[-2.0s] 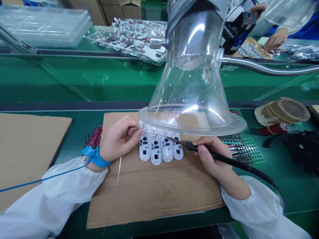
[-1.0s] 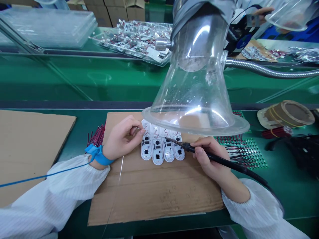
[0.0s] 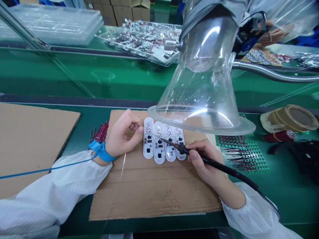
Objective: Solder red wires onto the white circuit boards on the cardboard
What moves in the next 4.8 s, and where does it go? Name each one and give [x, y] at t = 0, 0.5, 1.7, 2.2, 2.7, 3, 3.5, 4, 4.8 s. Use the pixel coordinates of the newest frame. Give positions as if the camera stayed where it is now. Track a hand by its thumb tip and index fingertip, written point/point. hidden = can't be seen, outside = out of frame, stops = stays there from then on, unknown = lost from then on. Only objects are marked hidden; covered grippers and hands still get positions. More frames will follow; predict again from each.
black soldering iron: [189, 153] [196, 154] [193, 154] [180, 148] [179, 148] [182, 148] [175, 148] [183, 147] [206, 176]
thin silver solder wire: [124, 161] [124, 162] [115, 158] [116, 157] [117, 157] [116, 157] [118, 158] [117, 157] [180, 171]
left hand: [142, 127]/[141, 130] [141, 126]/[138, 130] [130, 124]/[128, 127] [133, 124]/[132, 128] [134, 125]/[134, 128] [132, 124]/[131, 128] [135, 126]/[135, 129] [131, 121]/[129, 126] [159, 160]/[155, 161]
right hand: [187, 151]/[186, 150] [192, 152]/[191, 149] [189, 151]/[187, 147] [176, 145]/[176, 143] [175, 145]/[174, 144] [179, 145]/[177, 143] [170, 146]/[170, 144] [179, 143]/[177, 141] [197, 175]/[192, 172]

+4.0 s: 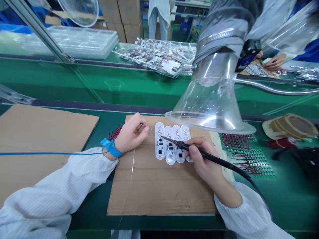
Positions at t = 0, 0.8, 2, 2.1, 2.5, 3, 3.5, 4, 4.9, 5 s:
black soldering iron: [192, 149] [214, 178] [229, 182] [231, 181] [228, 181] [225, 181] [231, 182] [219, 181] stops
thin silver solder wire: [134, 157] [189, 173] [139, 180] [138, 180] [138, 180] [138, 181] [138, 180] [136, 176] stops
left hand: [146, 126]/[145, 130] [171, 161]/[166, 162] [162, 151]/[160, 153] [162, 151]/[160, 153] [162, 151]/[160, 153] [162, 151]/[161, 153] [162, 150]/[161, 153] stops
right hand: [190, 146]/[186, 145] [205, 177]/[201, 175] [225, 178]/[223, 175] [225, 178]/[223, 175] [223, 178]/[221, 175] [219, 178]/[218, 175] [226, 180]/[224, 176] [216, 177]/[213, 175] [211, 178]/[210, 174] [213, 178]/[211, 174]

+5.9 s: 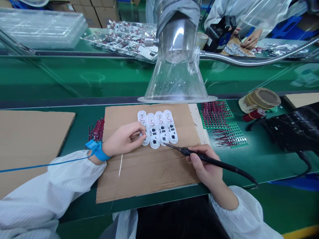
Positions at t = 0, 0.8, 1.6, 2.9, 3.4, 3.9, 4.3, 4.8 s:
black soldering iron: [193, 154] [188, 155] [185, 155] [182, 150] [176, 151] stops
thin silver solder wire: [121, 163] [119, 162] [119, 162] [116, 159] stops
left hand: [144, 135]/[143, 137] [141, 134]/[140, 137] [141, 135]/[140, 137] [136, 132]/[134, 133] [137, 132]/[135, 133] stops
right hand: [189, 154]/[189, 150] [184, 153]/[183, 151] [182, 155]/[181, 152] [179, 150]/[178, 147] [172, 151]/[172, 147] stops

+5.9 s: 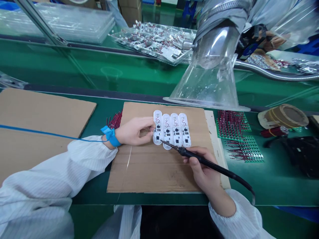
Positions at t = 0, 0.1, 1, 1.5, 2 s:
black soldering iron: [190, 155] [195, 153] [205, 158] [224, 155] [252, 159]
thin silver solder wire: [130, 155] [132, 156] [136, 162] [101, 180] hidden
panel of four white oval circuit boards: [171, 130] [171, 130] [171, 130] [171, 130] [177, 126]
brown cardboard sheet: [166, 148] [166, 148] [166, 148] [169, 151] [175, 152]
left hand: [151, 132]/[150, 135] [154, 135]/[152, 137] [158, 137]/[158, 140] [113, 131]/[113, 137] [125, 122]/[123, 128]
right hand: [188, 156]/[186, 150] [193, 154]/[191, 149] [205, 159]/[201, 153] [211, 158]/[213, 148] [237, 161]/[242, 152]

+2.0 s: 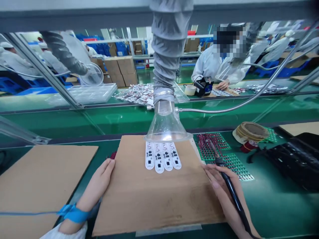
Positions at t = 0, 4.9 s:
panel of four white oval circuit boards: [162, 155] [90, 118]
brown cardboard sheet: [159, 180] [159, 171]
left hand: [117, 158]/[116, 165] [160, 147]/[163, 148]

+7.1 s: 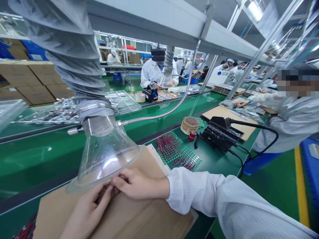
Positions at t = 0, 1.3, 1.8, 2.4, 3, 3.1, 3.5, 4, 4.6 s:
left hand: [114, 186]/[116, 185] [117, 190]/[119, 187] [116, 191]/[118, 188] [115, 190]/[117, 188] [116, 190]/[118, 188] [115, 189]/[117, 189] [116, 190]/[115, 194] [114, 186]/[114, 192] [113, 181]/[112, 190]
right hand: [110, 182]/[111, 186] [112, 183]/[115, 189] [111, 184]/[115, 190] [112, 184]/[115, 189] [112, 184]/[114, 190] [112, 184]/[113, 190] [112, 185]/[113, 189] [112, 184]/[112, 189] [116, 178]/[111, 183]

